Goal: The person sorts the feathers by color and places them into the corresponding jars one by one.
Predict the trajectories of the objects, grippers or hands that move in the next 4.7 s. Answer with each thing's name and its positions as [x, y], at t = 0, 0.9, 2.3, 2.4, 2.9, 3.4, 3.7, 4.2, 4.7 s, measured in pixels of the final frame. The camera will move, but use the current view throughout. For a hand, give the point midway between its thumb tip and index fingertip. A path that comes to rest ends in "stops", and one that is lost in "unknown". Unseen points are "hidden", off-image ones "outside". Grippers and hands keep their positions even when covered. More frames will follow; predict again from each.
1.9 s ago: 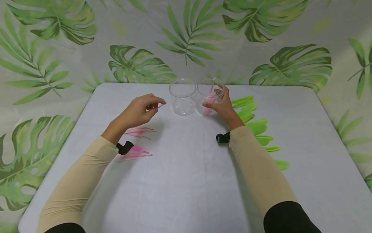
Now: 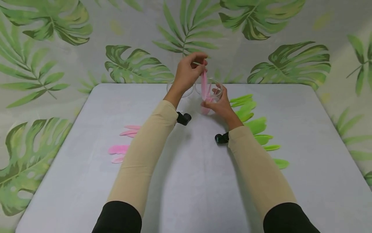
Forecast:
light pink feather: [205, 84] [209, 93] [209, 98] stops
left hand: [208, 61] [217, 76] [217, 79] [217, 79] [205, 82] [174, 108] [158, 117] [150, 126] [151, 129]

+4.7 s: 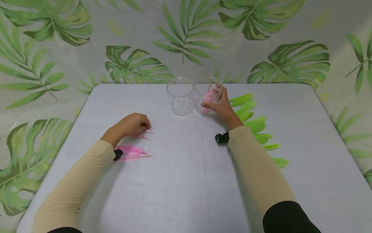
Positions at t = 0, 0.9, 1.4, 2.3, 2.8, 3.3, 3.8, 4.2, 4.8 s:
light pink feather: [138, 129] [138, 115] [136, 92] [168, 63] [208, 81] [211, 93] [210, 97] stops
left hand: [151, 129] [146, 115] [146, 93] [177, 47] [213, 64] [219, 76] [220, 82] stops

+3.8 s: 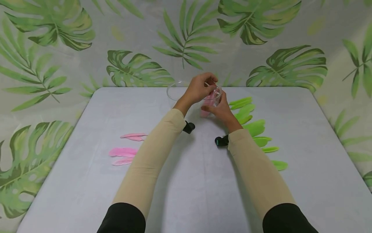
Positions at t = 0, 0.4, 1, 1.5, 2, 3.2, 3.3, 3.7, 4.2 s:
light pink feather: [134, 135] [134, 135] [134, 135] [134, 135] [134, 135] [134, 135] [134, 135] [134, 135] [142, 136]
left hand: [219, 85] [219, 85] [218, 85] [218, 85] [218, 84] [156, 120] [154, 124] [152, 133] [152, 134]

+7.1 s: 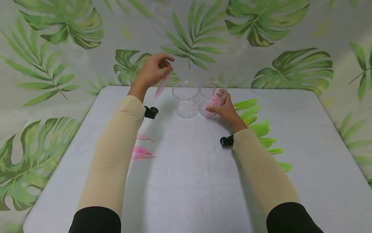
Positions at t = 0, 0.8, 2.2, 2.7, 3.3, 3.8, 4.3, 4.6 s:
light pink feather: [163, 83] [205, 75] [213, 98] [212, 100] [212, 103] hidden hidden hidden
left hand: [175, 65] [209, 55] [221, 81] [221, 82] [220, 80] [206, 89] [165, 124] [154, 134]

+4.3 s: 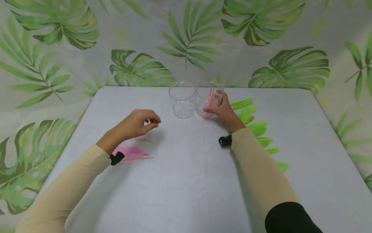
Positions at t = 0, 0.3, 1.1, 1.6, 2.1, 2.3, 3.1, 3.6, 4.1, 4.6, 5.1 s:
light pink feather: [139, 138] [139, 138] [144, 139] [139, 125] [133, 106] [134, 108] [145, 88] [181, 74] [209, 87] [211, 98] [211, 99]
left hand: [162, 125] [151, 135] [150, 141] [145, 125] [143, 107] [145, 106] [157, 71] [187, 60] [214, 73] [218, 85] [218, 85]

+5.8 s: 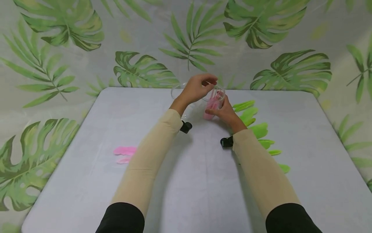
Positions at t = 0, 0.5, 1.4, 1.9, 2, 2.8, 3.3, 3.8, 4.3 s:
bright pink feather: [127, 151] [127, 151] [127, 151] [127, 151] [138, 152] [138, 148] [134, 136] [152, 120] [159, 93]
left hand: [217, 84] [194, 89] [152, 145] [151, 154] [150, 154] [150, 148] [151, 140] [160, 117] [169, 79]

